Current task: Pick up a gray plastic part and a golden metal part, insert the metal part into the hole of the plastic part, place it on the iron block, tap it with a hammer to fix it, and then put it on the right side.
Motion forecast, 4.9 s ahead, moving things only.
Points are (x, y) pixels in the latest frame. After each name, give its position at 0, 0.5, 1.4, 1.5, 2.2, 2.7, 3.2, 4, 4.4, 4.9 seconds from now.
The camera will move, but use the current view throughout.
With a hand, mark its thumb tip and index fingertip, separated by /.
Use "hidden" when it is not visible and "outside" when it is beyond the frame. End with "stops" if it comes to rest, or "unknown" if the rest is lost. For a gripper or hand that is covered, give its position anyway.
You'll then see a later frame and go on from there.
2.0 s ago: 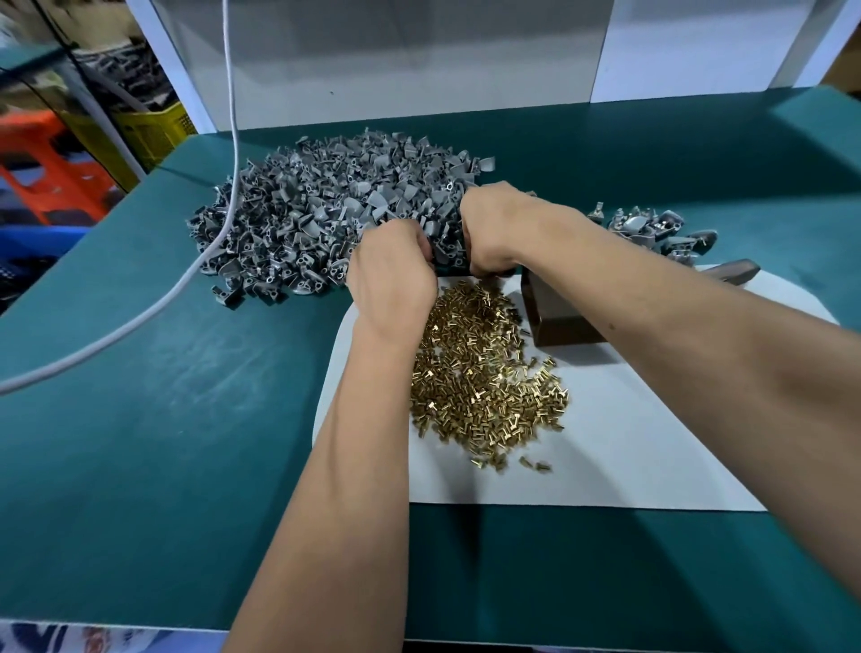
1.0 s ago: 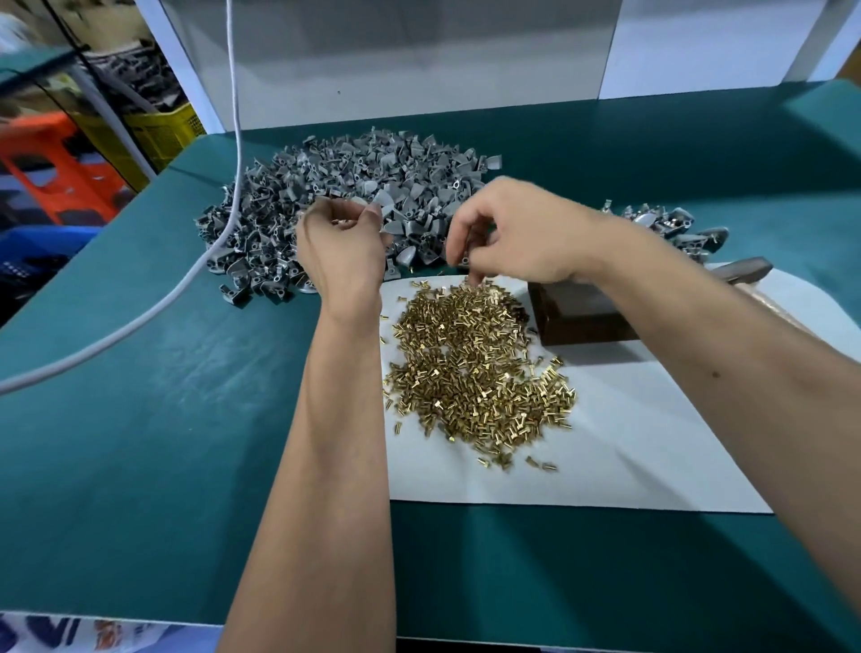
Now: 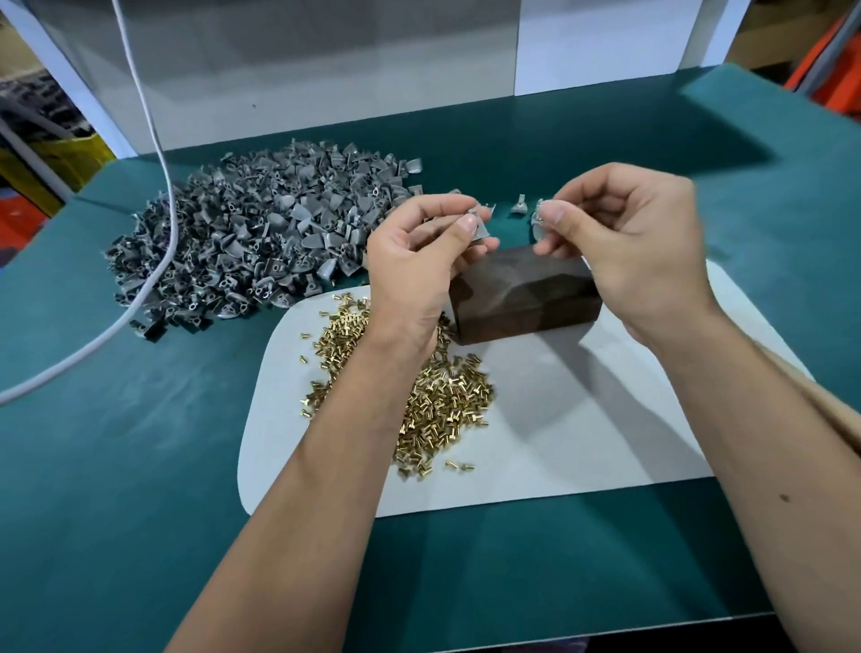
small gray plastic part: (478, 226) (490, 227) (505, 233) (505, 232) (512, 235) (505, 234) (500, 232) (511, 229) (514, 233) (516, 240)
small brass rivet: (538, 213) (516, 218) (516, 234) (514, 233) (517, 234) (508, 237) (505, 234) hidden hidden hidden
left hand: (471, 230)/(469, 217) (482, 239)/(484, 216) (489, 243)/(499, 215) (489, 243)/(496, 214) (501, 249)/(500, 219) (493, 247)/(498, 223) (486, 245)/(489, 225) (504, 248)/(501, 231) (505, 253)/(509, 238) (508, 259)/(511, 249)
right hand: (542, 206)/(549, 211) (522, 223)/(518, 215) (522, 236)/(531, 211) (519, 235)/(531, 210) (527, 233)/(550, 235) (519, 233)/(523, 223) (517, 232)/(513, 223) (531, 221)/(526, 220) (534, 228)/(523, 234) (534, 237)/(521, 242)

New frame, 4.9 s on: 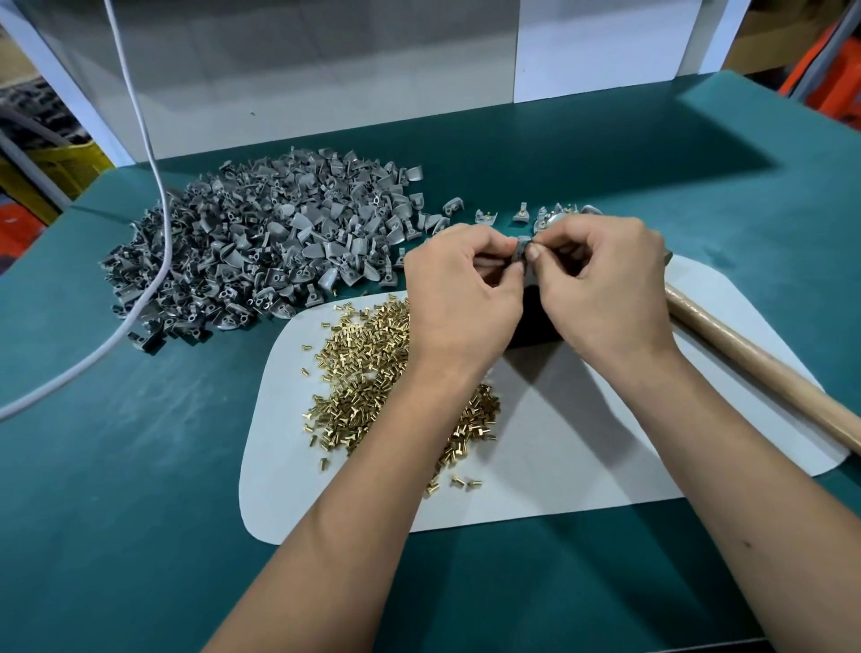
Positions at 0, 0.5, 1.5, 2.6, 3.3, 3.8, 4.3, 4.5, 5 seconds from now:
hammer with wooden handle: (753, 364) (753, 364) (753, 364) (753, 364) (657, 252) (579, 234) (614, 173) (563, 235) (553, 244)
small gray plastic part: (521, 250) (513, 247) (520, 247) (518, 252) (517, 279) stops
small brass rivet: hidden hidden hidden (526, 262) (520, 273) (519, 279) (518, 276) hidden hidden
left hand: (512, 269)/(515, 259) (516, 266)/(508, 228) (498, 242)/(510, 240) (514, 271)/(514, 248) (507, 281)/(499, 272) (506, 292)/(505, 284) stops
right hand: (539, 248)/(526, 252) (550, 226)/(533, 254) (539, 243)/(531, 243) (535, 251)/(529, 255) (662, 257)/(684, 283) (538, 234)/(576, 276) (565, 179)/(606, 221) (532, 240)/(569, 261) (526, 226)/(561, 257)

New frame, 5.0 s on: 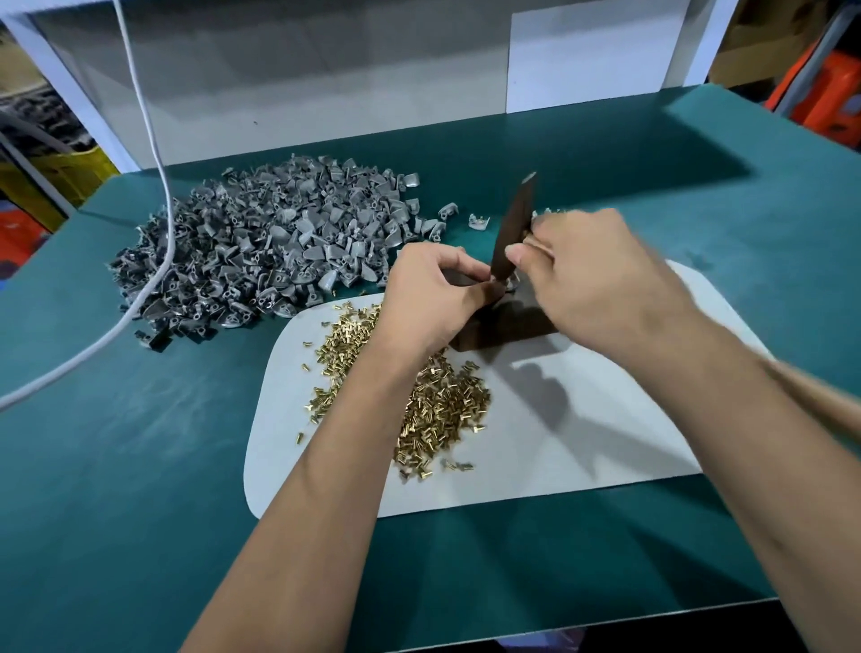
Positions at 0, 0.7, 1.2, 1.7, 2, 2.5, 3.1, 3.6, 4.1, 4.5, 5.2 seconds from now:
hammer with wooden handle: (533, 242) (538, 225) (526, 227) (654, 244) (626, 278) (625, 299) (624, 336) stops
small gray plastic part: (509, 283) (509, 279) (503, 282) (499, 268) (498, 266) (489, 256) hidden hidden hidden hidden hidden
left hand: (499, 290)/(495, 283) (499, 288)/(493, 284) (496, 290)/(492, 284) (488, 270)/(499, 267) (489, 269)/(497, 266) (478, 254)/(487, 263) (324, 234)/(330, 252) (265, 305)/(276, 289) (267, 296)/(279, 285) (266, 297)/(274, 285) (247, 300)/(272, 281)
right hand: (513, 228)/(546, 257) (533, 228)/(573, 255) (511, 234)/(528, 257) (654, 256)/(664, 273) (642, 277)/(646, 280) (491, 253)/(487, 247) (345, 358)/(341, 355) (279, 464)/(268, 459) (281, 446)/(311, 390) (286, 415)/(291, 402) (344, 352)/(357, 352)

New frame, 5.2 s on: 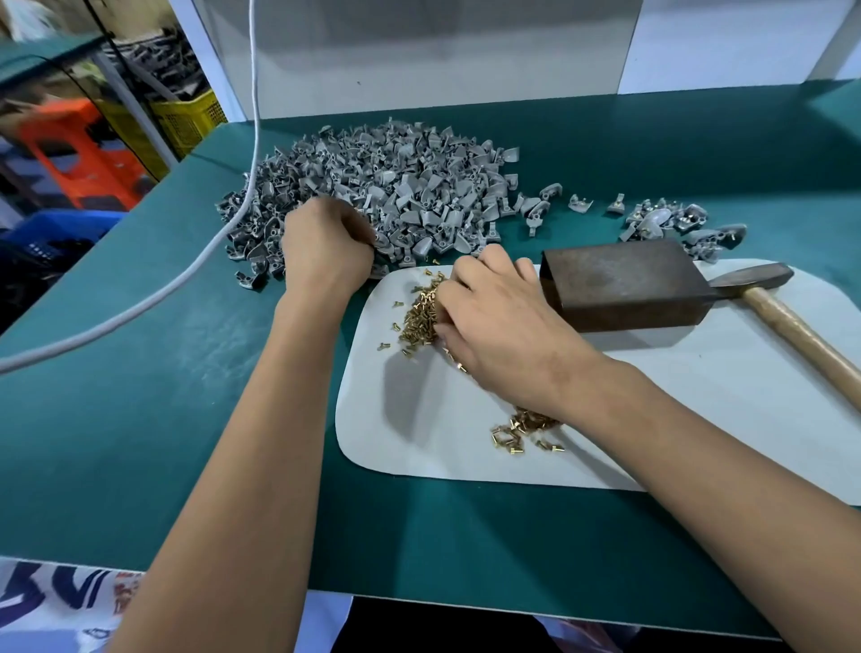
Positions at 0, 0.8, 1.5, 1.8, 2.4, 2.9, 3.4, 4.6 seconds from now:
small gray plastic part: hidden (547, 199) (571, 196) (581, 195) (619, 215) (628, 218) (637, 222) (617, 224)
left hand: (347, 254)/(372, 239) (543, 189)/(544, 184) (596, 197)/(584, 202) (570, 212)/(573, 201) (603, 229)/(603, 219) (616, 235)/(614, 223) (622, 239)/(628, 230) (607, 202)/(614, 237)
right hand: (442, 316)/(453, 319) (635, 221)/(632, 210) (671, 209)/(660, 211) (684, 210)/(674, 212) (642, 217)/(635, 218) (650, 212)/(642, 214) (653, 221)/(646, 223) (641, 208)/(636, 210)

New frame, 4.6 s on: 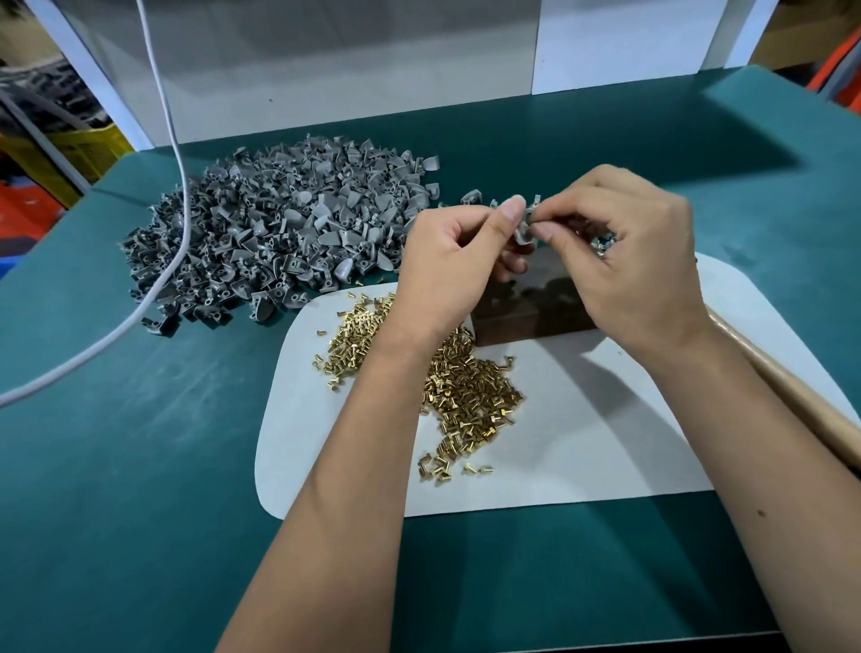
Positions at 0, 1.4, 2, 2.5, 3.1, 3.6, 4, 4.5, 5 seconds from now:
hammer with wooden handle: (778, 374) (778, 374) (670, 266) (667, 171) (599, 174) (599, 161) (572, 189) (590, 158) (572, 209)
small gray plastic part: (523, 230) (525, 228) (537, 269) stops
small brass rivet: (529, 225) (534, 239) (537, 263) stops
left hand: (510, 210)/(523, 243) (523, 254)/(522, 223) (524, 273)/(521, 265) stops
right hand: (540, 215)/(536, 217) (548, 228)/(541, 232) (638, 287)/(684, 297) (632, 182)/(665, 163) (574, 186)/(616, 227) (582, 171)/(606, 196) (563, 191)/(580, 217) (579, 164)/(597, 191) (564, 217)/(581, 242)

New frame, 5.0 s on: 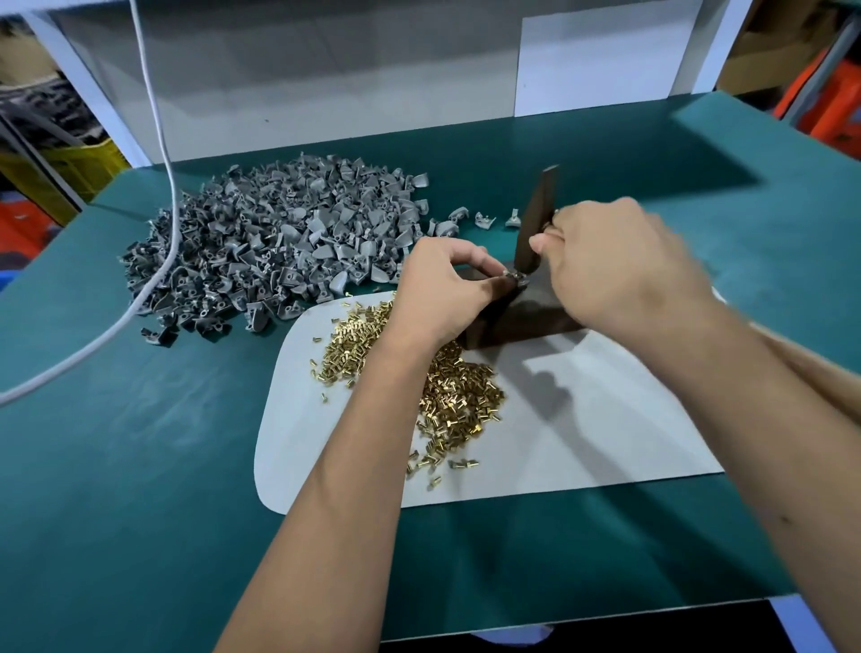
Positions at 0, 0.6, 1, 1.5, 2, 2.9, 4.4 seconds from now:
hammer with wooden handle: (542, 222) (620, 215) (630, 275) (599, 280) (534, 292) stops
small gray plastic part: (518, 279) (515, 270) (518, 267) (507, 252) hidden hidden hidden
left hand: (509, 284)/(504, 279) (500, 277)/(506, 279) (503, 274)/(507, 278) (490, 253)/(493, 259) (344, 266)/(352, 260) (281, 293)/(302, 271) (286, 274)/(282, 268)
right hand: (541, 229)/(556, 252) (615, 222)/(629, 242) (655, 285)/(649, 276) (504, 258)/(505, 244) (434, 389)/(426, 379) (350, 279)/(349, 274) (362, 301)/(362, 301)

